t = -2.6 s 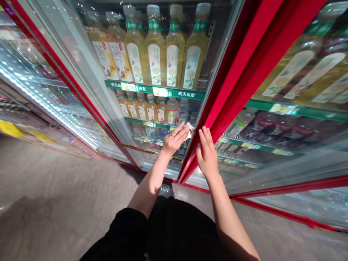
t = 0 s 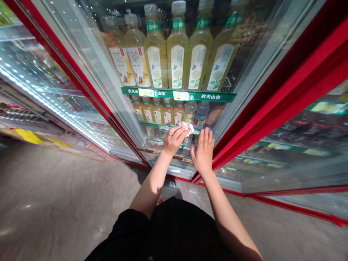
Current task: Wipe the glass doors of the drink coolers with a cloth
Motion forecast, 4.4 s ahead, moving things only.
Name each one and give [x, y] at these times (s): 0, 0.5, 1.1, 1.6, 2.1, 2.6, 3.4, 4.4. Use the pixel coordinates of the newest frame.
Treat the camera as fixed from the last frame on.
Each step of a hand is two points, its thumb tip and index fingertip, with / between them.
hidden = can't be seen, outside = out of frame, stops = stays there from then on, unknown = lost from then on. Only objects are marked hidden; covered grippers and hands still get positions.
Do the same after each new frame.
white cloth: [187, 128] [177, 127] [163, 120] [152, 119] [142, 118] [133, 117] [121, 120] [126, 121]
left hand: [186, 132]/[191, 130] [175, 131]/[180, 129] [161, 125]/[165, 122] [150, 123]/[155, 122] [139, 121]/[145, 120] [129, 119]/[135, 118] [120, 122]/[124, 120] [122, 123]/[127, 121]
right hand: [193, 145]/[202, 130] [184, 143]/[190, 129] [171, 141]/[175, 127] [162, 140]/[165, 126] [152, 138]/[151, 125] [145, 138]/[143, 123] [140, 135]/[141, 121] [146, 142]/[146, 126]

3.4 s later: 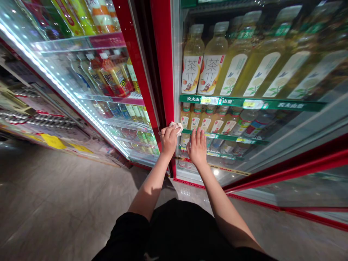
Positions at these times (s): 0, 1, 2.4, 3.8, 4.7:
white cloth: [176, 128] [181, 129] [188, 133] [202, 137] [217, 139]
left hand: [175, 130]/[179, 129] [176, 132]/[182, 130] [184, 134]/[188, 133] [194, 137]/[199, 135] [209, 137]/[214, 137]
right hand: [189, 143]/[193, 129] [199, 151]/[203, 135] [206, 153]/[209, 138] [229, 157]/[233, 143] [236, 159]/[240, 143]

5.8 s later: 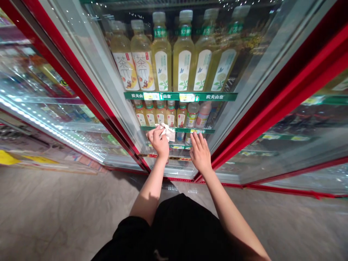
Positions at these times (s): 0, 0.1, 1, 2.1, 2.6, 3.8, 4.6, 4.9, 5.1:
white cloth: [167, 132] [169, 134] [176, 132] [194, 135] [204, 136] [222, 134] [216, 137] [217, 133] [213, 136]
left hand: [160, 133]/[164, 131] [164, 136]/[167, 134] [171, 134]/[175, 132] [190, 136]/[195, 134] [202, 136]/[206, 136] [224, 136]/[224, 135] [216, 143]/[223, 141] [216, 139]/[223, 134] [212, 142]/[221, 138]
right hand: [194, 148]/[192, 134] [194, 148]/[193, 135] [207, 147]/[210, 135] [222, 150]/[227, 137] [227, 148]/[237, 137] [232, 153]/[239, 139] [232, 157]/[240, 143] stops

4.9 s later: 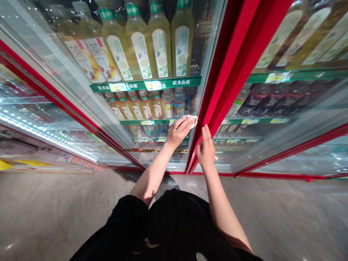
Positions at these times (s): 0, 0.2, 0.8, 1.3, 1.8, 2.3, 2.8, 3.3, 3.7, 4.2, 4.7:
white cloth: [189, 120] [185, 124] [188, 122] [179, 123] [163, 120] [159, 123] [147, 120] [138, 120] [122, 120] [110, 122] [106, 125]
left hand: [188, 127]/[194, 121] [185, 130]/[192, 125] [187, 128]/[194, 122] [180, 128]/[186, 123] [166, 127]/[173, 123] [163, 129]/[169, 126] [150, 126]/[153, 121] [143, 124]/[146, 121] [128, 125]/[130, 121] [113, 126]/[117, 123] [112, 129]/[115, 126]
right hand: [202, 143]/[204, 127] [202, 143]/[203, 127] [200, 144]/[202, 127] [191, 141]/[191, 126] [181, 139]/[180, 124] [171, 141]/[168, 126] [162, 140]/[156, 125] [159, 140]/[154, 124] [159, 140]/[155, 124] [151, 140]/[142, 125] [150, 140]/[145, 124]

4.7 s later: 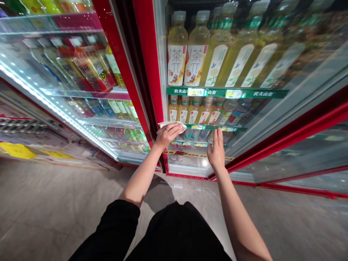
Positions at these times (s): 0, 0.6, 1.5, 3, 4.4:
white cloth: [174, 127] [167, 128] [168, 124] [166, 127] [172, 121]
left hand: [179, 131]/[185, 129] [171, 129]/[176, 126] [173, 127]/[177, 123] [166, 130]/[175, 126] [169, 124]/[183, 122]
right hand: [211, 145]/[216, 129] [207, 143]/[206, 129] [200, 140]/[198, 128] [189, 133]/[196, 131] [189, 138]/[196, 140]

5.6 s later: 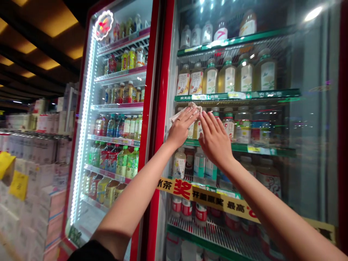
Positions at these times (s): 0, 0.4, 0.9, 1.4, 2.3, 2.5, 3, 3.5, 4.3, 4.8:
white cloth: [188, 112] [188, 111] [193, 113] [198, 113] [202, 107] [202, 119] [209, 121] [215, 115] [219, 112] [221, 108]
left hand: [182, 124]/[199, 113] [184, 121]/[200, 108] [198, 124]/[204, 110] [204, 123]/[210, 111] [209, 117]/[216, 104] [207, 130]/[217, 120] [213, 130]/[225, 120] [219, 124]/[229, 114] [225, 121]/[237, 110] [225, 118]/[239, 107]
right hand: [203, 133]/[201, 112] [208, 137]/[205, 118] [219, 140]/[220, 119] [219, 140]/[218, 118] [229, 144]/[219, 125] [234, 146]/[230, 123] [234, 146]/[231, 125] [236, 145]/[230, 125] [259, 142]/[262, 119] [257, 142]/[259, 119]

